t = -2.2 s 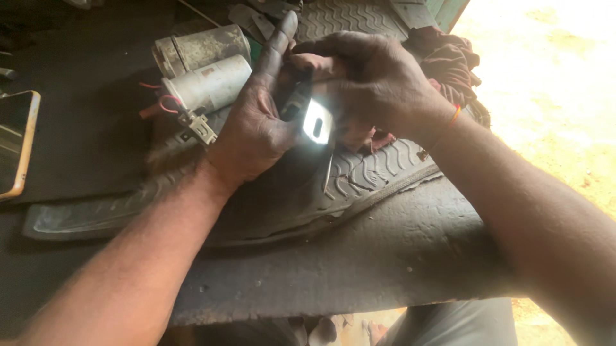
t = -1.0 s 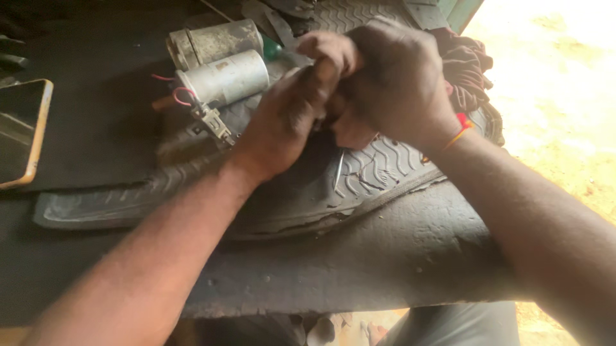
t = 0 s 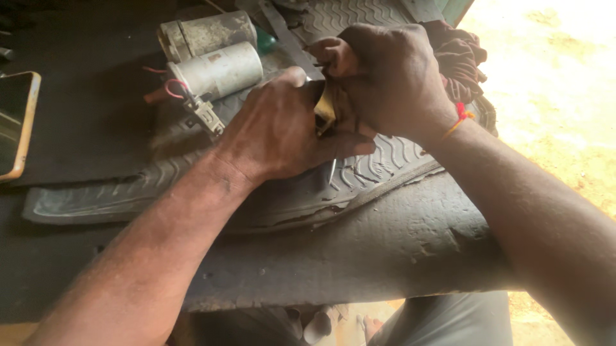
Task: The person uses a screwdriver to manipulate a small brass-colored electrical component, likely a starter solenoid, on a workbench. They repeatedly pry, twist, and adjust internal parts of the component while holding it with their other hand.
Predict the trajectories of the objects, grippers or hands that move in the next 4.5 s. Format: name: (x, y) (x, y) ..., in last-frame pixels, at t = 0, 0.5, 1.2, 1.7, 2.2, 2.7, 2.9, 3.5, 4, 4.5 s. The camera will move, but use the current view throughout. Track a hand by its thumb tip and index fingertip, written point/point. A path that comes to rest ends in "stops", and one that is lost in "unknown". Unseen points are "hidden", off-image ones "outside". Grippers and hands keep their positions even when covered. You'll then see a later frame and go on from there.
brass-colored metal clamp bracket: (325, 104) (316, 87) (291, 60) (313, 83) (317, 92) (315, 87) (317, 89) (294, 70) (320, 81) (319, 80)
left hand: (369, 155)/(331, 127) (354, 111)/(326, 99) (305, 79)/outside (325, 104)/outside (324, 109)/outside (305, 96)/outside (320, 107)/outside (279, 34)/(297, 45) (310, 104)/(304, 6) (327, 126)/(306, 43)
right hand: (325, 62)/(331, 54) (332, 73)/(332, 30) (380, 63)/outside (334, 150)/(319, 5) (325, 154)/(305, 19) (319, 133)/(313, 29) (320, 137)/(314, 33) (320, 119)/(318, 5) (333, 131)/(328, 54) (326, 125)/(325, 56)

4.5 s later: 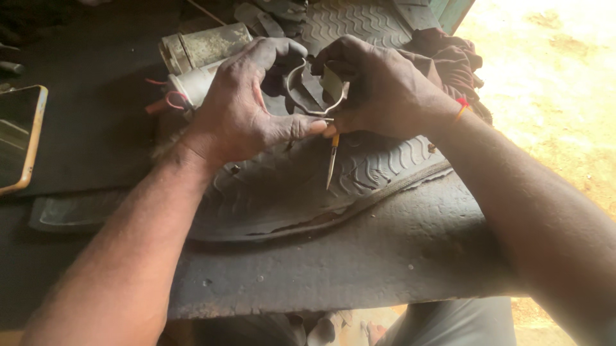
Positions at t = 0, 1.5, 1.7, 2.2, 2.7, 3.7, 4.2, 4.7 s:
brass-colored metal clamp bracket: (316, 88) (262, 55) (272, 54) (296, 87) (304, 107) (296, 101) (291, 100) (288, 87)
small metal bolt: (295, 134) (295, 134) (307, 123) (342, 91) (387, 49) (333, 88) (308, 107) (304, 99)
left hand: (324, 132)/(303, 53) (232, 25)/(247, 22) (239, 26)/(258, 25) (292, 52)/(299, 46) (317, 97)/(295, 83) (305, 86)/(288, 73) (299, 84)/(283, 70) (289, 72)/(280, 55)
right hand: (324, 131)/(322, 65) (316, 133)/(296, 117) (314, 139)/(304, 128) (354, 62)/(349, 44) (363, 46)/(360, 38) (329, 83)/(328, 75) (323, 91)/(314, 83) (333, 77)/(326, 48)

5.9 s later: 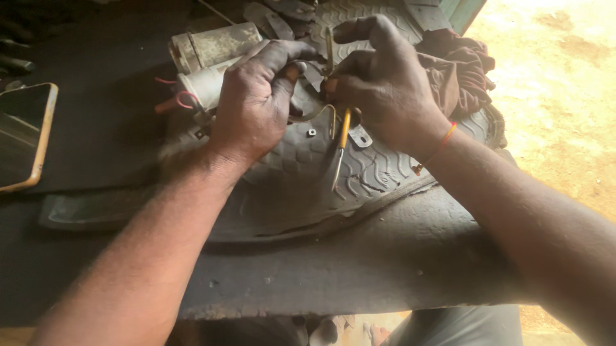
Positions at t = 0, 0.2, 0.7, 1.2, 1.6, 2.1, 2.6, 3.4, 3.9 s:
brass-colored metal clamp bracket: (314, 91) (316, 89) (316, 96) (321, 92) (319, 92) (297, 69) (296, 70) (300, 68) (266, 46)
small metal bolt: (324, 82) (325, 79) (328, 80) (329, 77) (325, 80) (299, 55) (294, 55) (299, 51) (264, 30)
left hand: (297, 67)/(310, 52) (291, 76)/(307, 57) (314, 91)/(318, 58) (329, 127)/(321, 57) (338, 117)/(316, 66) (322, 85)/(287, 34) (321, 94)/(286, 42) (324, 99)/(286, 42) (295, 72)/(248, 26)
right hand: (333, 88)/(339, 36) (332, 90)/(334, 43) (334, 89)/(335, 44) (338, 86)/(336, 44) (335, 87)/(334, 51) (335, 91)/(326, 64) (333, 87)/(334, 71) (349, 68)/(345, 57) (324, 123)/(317, 108)

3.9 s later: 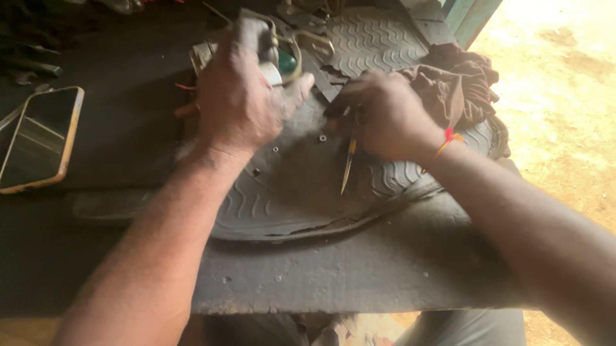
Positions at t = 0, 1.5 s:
brass-colored metal clamp bracket: (285, 54) (324, 108)
small metal bolt: (284, 39) (339, 84)
small square nut: (322, 138) (348, 84)
left hand: (311, 80)/(269, 35) (322, 81)/(336, 92)
right hand: (336, 129)/(330, 114) (358, 84)/(359, 71)

